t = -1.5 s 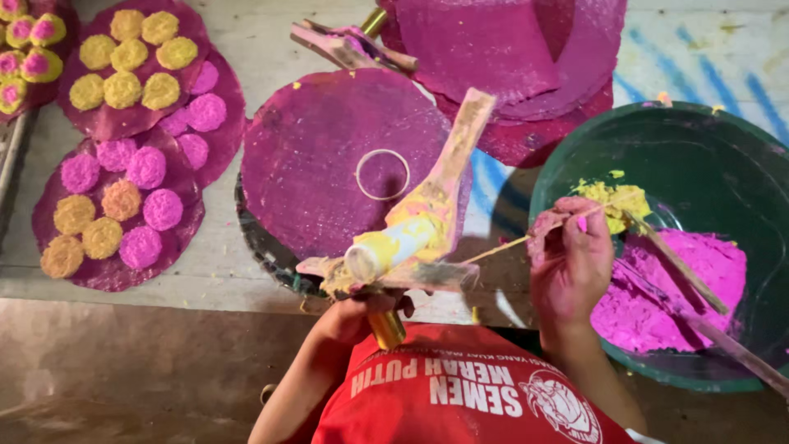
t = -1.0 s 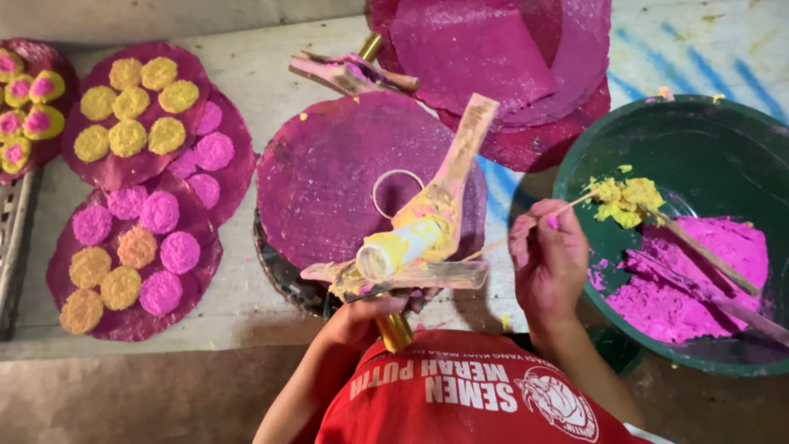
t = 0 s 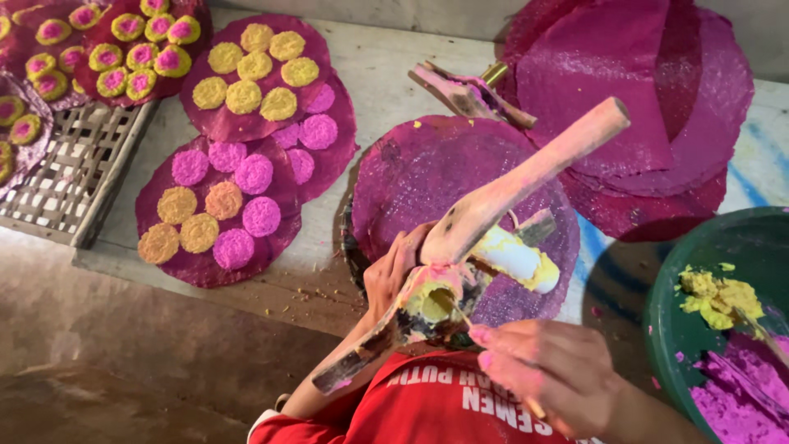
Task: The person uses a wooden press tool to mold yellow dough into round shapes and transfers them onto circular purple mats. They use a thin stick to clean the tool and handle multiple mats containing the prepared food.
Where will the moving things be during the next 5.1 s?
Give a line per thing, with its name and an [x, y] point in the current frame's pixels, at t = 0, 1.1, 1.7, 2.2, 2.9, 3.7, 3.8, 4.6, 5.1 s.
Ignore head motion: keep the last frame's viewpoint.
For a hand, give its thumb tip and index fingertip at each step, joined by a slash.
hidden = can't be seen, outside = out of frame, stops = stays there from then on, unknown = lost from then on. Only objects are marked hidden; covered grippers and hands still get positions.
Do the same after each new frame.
wooden dough press with yellow-stained plunger: [441, 279] [453, 286] [453, 281] [455, 276] [456, 275] [455, 272] [453, 272] [445, 270] [419, 234]
thin wooden stick: [496, 358] [481, 360] [489, 345] [490, 347] [490, 342] [490, 341] [491, 341] [504, 345] [591, 346]
left hand: [445, 265]/[433, 236] [436, 260]/[430, 229] [449, 262]/[437, 228] [462, 268]/[448, 231] [453, 261]/[439, 220] [458, 263]/[439, 219] [461, 267]/[438, 217] [459, 263]/[433, 215] [450, 240]/[449, 237]
right hand: [495, 369]/[493, 353] [476, 373]/[482, 364] [486, 370]/[485, 354] [495, 360]/[488, 348] [490, 350]/[485, 344] [492, 359]/[489, 347] [495, 354]/[493, 345] [516, 355]/[511, 354] [664, 386]/[694, 380]

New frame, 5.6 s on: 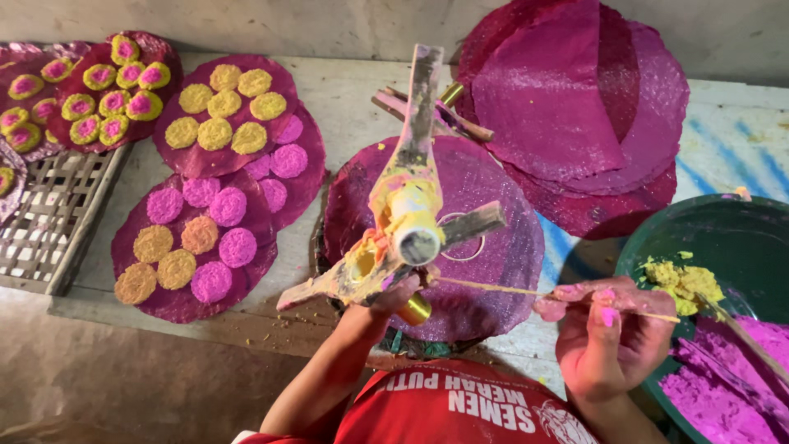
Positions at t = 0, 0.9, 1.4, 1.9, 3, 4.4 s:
wooden dough press with yellow-stained plunger: [388, 244] [395, 248] [401, 267] [407, 270] [414, 268] [422, 267]
thin wooden stick: [549, 295] [570, 303] [437, 341] [432, 333] [459, 319] [463, 324]
left hand: [412, 276]/[407, 244] [430, 283]/[416, 242] [410, 260]/[383, 222] [415, 265]/[389, 224] [430, 268]/[396, 221] [430, 267]/[401, 221]
right hand: [604, 307]/[614, 304] [626, 327]/[646, 327] [445, 364]/[447, 351] [442, 348]/[432, 337] [450, 318]/[453, 316] [461, 317]/[459, 315]

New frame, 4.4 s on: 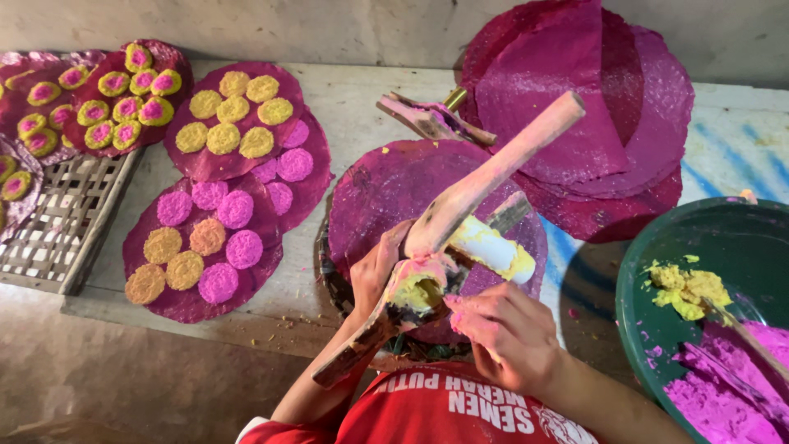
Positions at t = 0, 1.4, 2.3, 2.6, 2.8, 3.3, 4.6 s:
wooden dough press with yellow-stained plunger: [425, 268] [438, 269] [407, 232] [537, 265] [573, 274] [621, 274] [491, 270]
thin wooden stick: [466, 323] [462, 322] [551, 362] stops
wooden spatula for yellow dough: [752, 344] [752, 344] [771, 330] [757, 314] [759, 318] outside [537, 289]
left hand: [433, 268]/[405, 223] [434, 260]/[419, 223] [431, 278]/[424, 251] [560, 314]/[557, 285] [599, 323]/[599, 295] [637, 324]/[638, 298] [509, 303]/[497, 242]
right hand: [464, 317]/[462, 315] [457, 314]/[449, 312] [761, 359]/[782, 341] [768, 338]/[777, 323] [777, 342]/[784, 335] outside [556, 331]/[543, 301]

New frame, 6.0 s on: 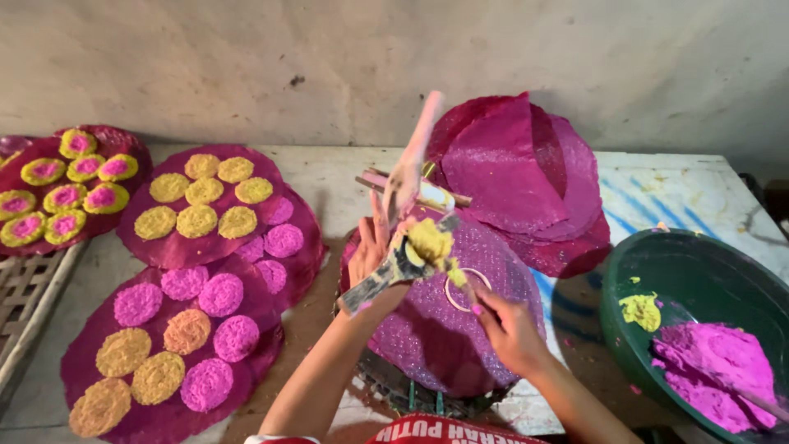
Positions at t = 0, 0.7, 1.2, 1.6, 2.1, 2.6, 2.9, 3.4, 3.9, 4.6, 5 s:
wooden dough press with yellow-stained plunger: [404, 241] [427, 287] [426, 285] [418, 276] [425, 273] [387, 260] [384, 263] [369, 229] [502, 309] [485, 397] [527, 312]
wooden spatula for yellow dough: [466, 286] [479, 306] [475, 308] [461, 292] [464, 298] [447, 282] [462, 279] [671, 285] [702, 364] stops
left hand: [409, 249]/[404, 215] [446, 300]/[435, 249] [438, 308]/[424, 250] [424, 298]/[414, 242] [436, 296]/[416, 238] [396, 276]/[375, 247] [403, 281]/[385, 250] [392, 268]/[387, 252] [492, 351]/[518, 327] [497, 412]/[492, 382] [497, 336]/[501, 300]
right hand: [475, 305]/[471, 280] [468, 333]/[453, 305] [467, 327]/[455, 302] [483, 318]/[476, 298] [521, 318]/[495, 280] [482, 316]/[461, 273] [496, 309]/[478, 281] [695, 334]/[689, 293] [733, 348]/[729, 263] [506, 421]/[532, 405] [585, 355]/[533, 321]

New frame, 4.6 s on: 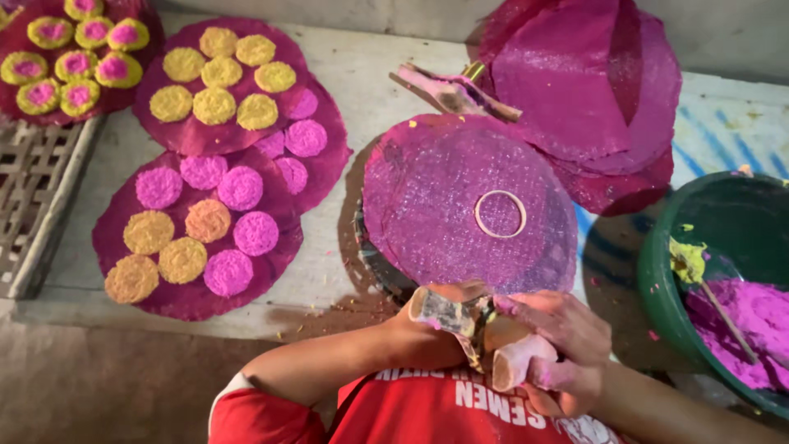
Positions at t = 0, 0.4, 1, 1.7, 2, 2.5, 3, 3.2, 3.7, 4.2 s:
wooden dough press with yellow-stained plunger: [487, 335] [549, 251] [655, 254] [577, 237] [509, 224] [508, 244] [482, 235] [503, 212] [586, 177] [567, 180]
small pale ring mold: [499, 213] [491, 203] [477, 185] [431, 251] stops
left hand: [497, 350]/[496, 319] [510, 272]/[522, 234] [466, 202]/[464, 184] [173, 394]/[147, 412] [233, 312]/[227, 314] [355, 270]/[352, 257] [361, 218]/[352, 175] [387, 222]/[374, 194] [383, 256]/[375, 242] [385, 240]/[374, 223]
right hand: [506, 365]/[541, 358] [608, 306]/[553, 260] [652, 352]/[608, 274] [507, 270]/[480, 224] [408, 268]/[384, 220] [394, 266]/[368, 226] [486, 274]/[447, 249] [551, 267]/[508, 244] [582, 218]/[595, 206] [565, 204]/[606, 178]

